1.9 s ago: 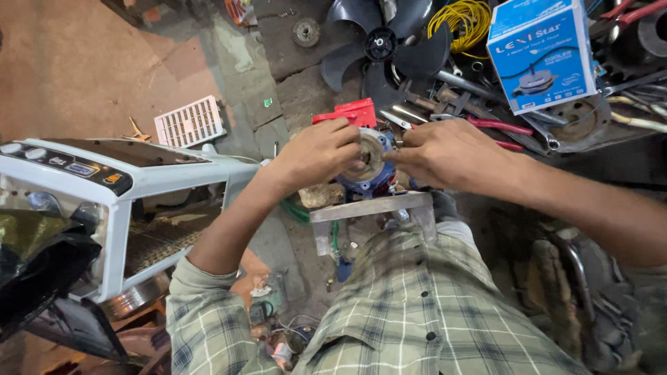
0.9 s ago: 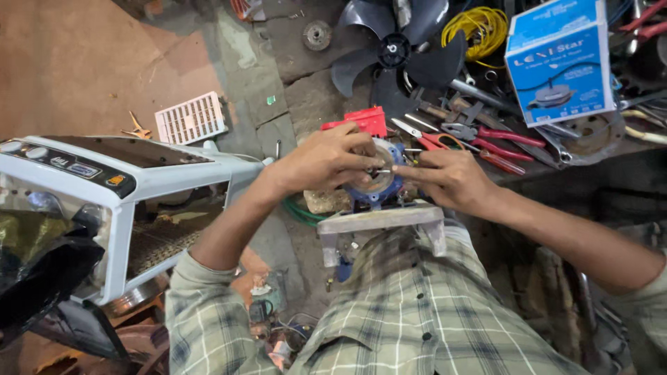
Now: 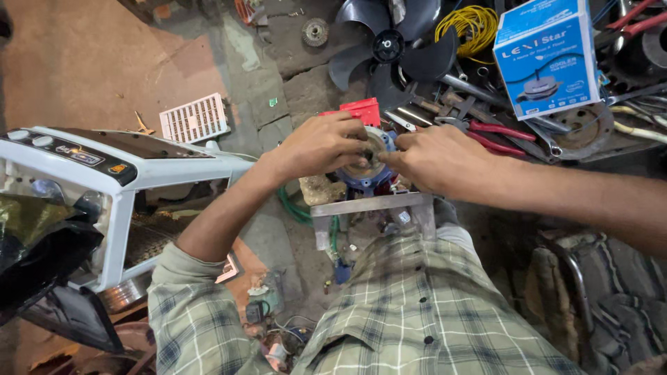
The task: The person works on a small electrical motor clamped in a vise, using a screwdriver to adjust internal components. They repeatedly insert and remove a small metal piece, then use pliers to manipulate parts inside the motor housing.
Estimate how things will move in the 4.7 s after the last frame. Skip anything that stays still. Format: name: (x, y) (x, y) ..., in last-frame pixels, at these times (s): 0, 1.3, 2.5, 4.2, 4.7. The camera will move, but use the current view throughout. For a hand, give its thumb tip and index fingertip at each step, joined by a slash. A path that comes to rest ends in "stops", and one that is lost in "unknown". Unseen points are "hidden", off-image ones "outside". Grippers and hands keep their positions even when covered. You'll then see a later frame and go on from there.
left hand: (360, 166)/(370, 150) (355, 163)/(370, 153) (360, 162)/(373, 148) (363, 165)/(371, 152) (374, 155)/(364, 141)
right hand: (401, 173)/(392, 160) (418, 168)/(392, 150) (406, 169)/(388, 153) (407, 170)/(392, 153) unknown

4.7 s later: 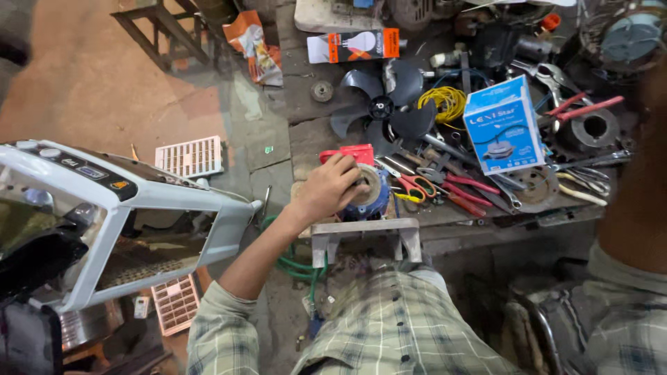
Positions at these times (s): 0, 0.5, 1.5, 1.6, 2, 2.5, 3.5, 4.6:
thin metal screwdriver: (378, 193) (385, 191) (379, 191) (378, 190) (378, 189) (378, 188) (376, 186) (372, 181)

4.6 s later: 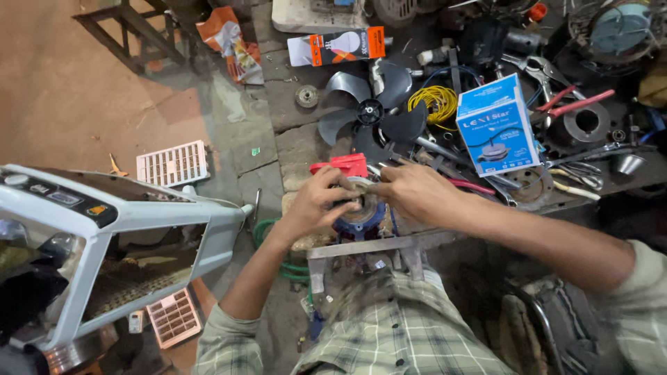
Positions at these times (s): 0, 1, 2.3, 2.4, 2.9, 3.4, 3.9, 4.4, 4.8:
thin metal screwdriver: (366, 192) (372, 197) (373, 201) (374, 203) (371, 203) (368, 204) (370, 202) (372, 199) (366, 196)

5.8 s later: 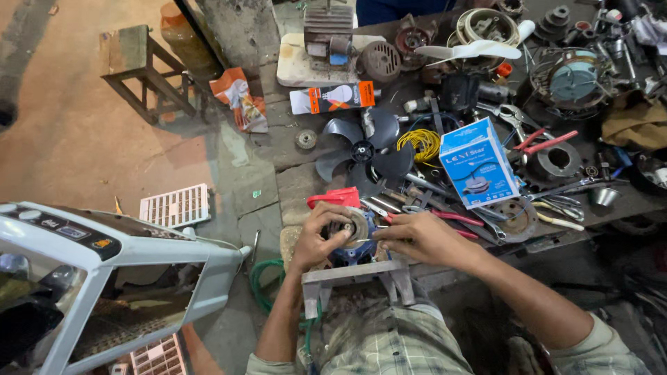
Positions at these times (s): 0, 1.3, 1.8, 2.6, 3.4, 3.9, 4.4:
thin metal screwdriver: (368, 240) (353, 217) (362, 232) (364, 228) (359, 230) stops
right hand: (386, 247)/(375, 233) (372, 226)/(378, 223) (380, 242)/(368, 231) (376, 237)/(369, 232) (383, 239)/(364, 227) (369, 235)/(364, 228) (360, 227)/(359, 223)

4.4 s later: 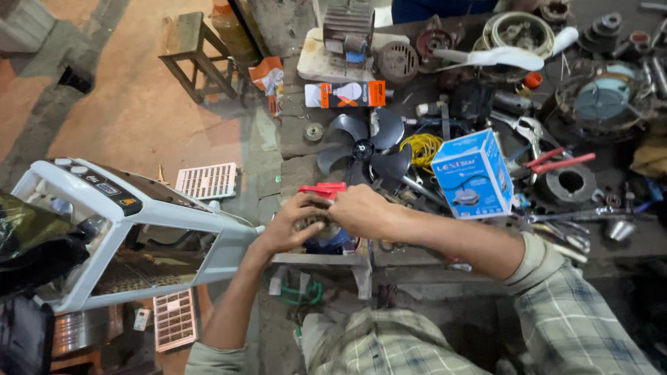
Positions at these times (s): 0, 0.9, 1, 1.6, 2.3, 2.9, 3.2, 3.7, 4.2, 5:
right hand: (345, 221)/(345, 217) (355, 235)/(348, 223) (355, 233)/(348, 222) (351, 240)/(342, 229) (363, 217)/(366, 212) (357, 233)/(352, 223) (359, 228)/(360, 227) (358, 239)/(350, 228) stops

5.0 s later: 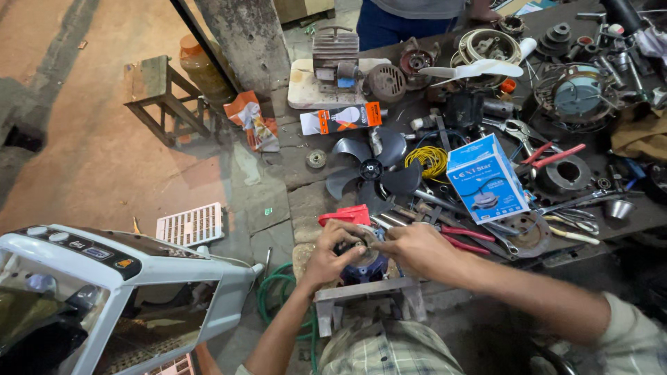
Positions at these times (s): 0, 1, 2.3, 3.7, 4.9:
left hand: (366, 250)/(360, 242) (361, 253)/(356, 237) (356, 253)/(356, 241) (358, 256)/(364, 239) (349, 257)/(359, 242)

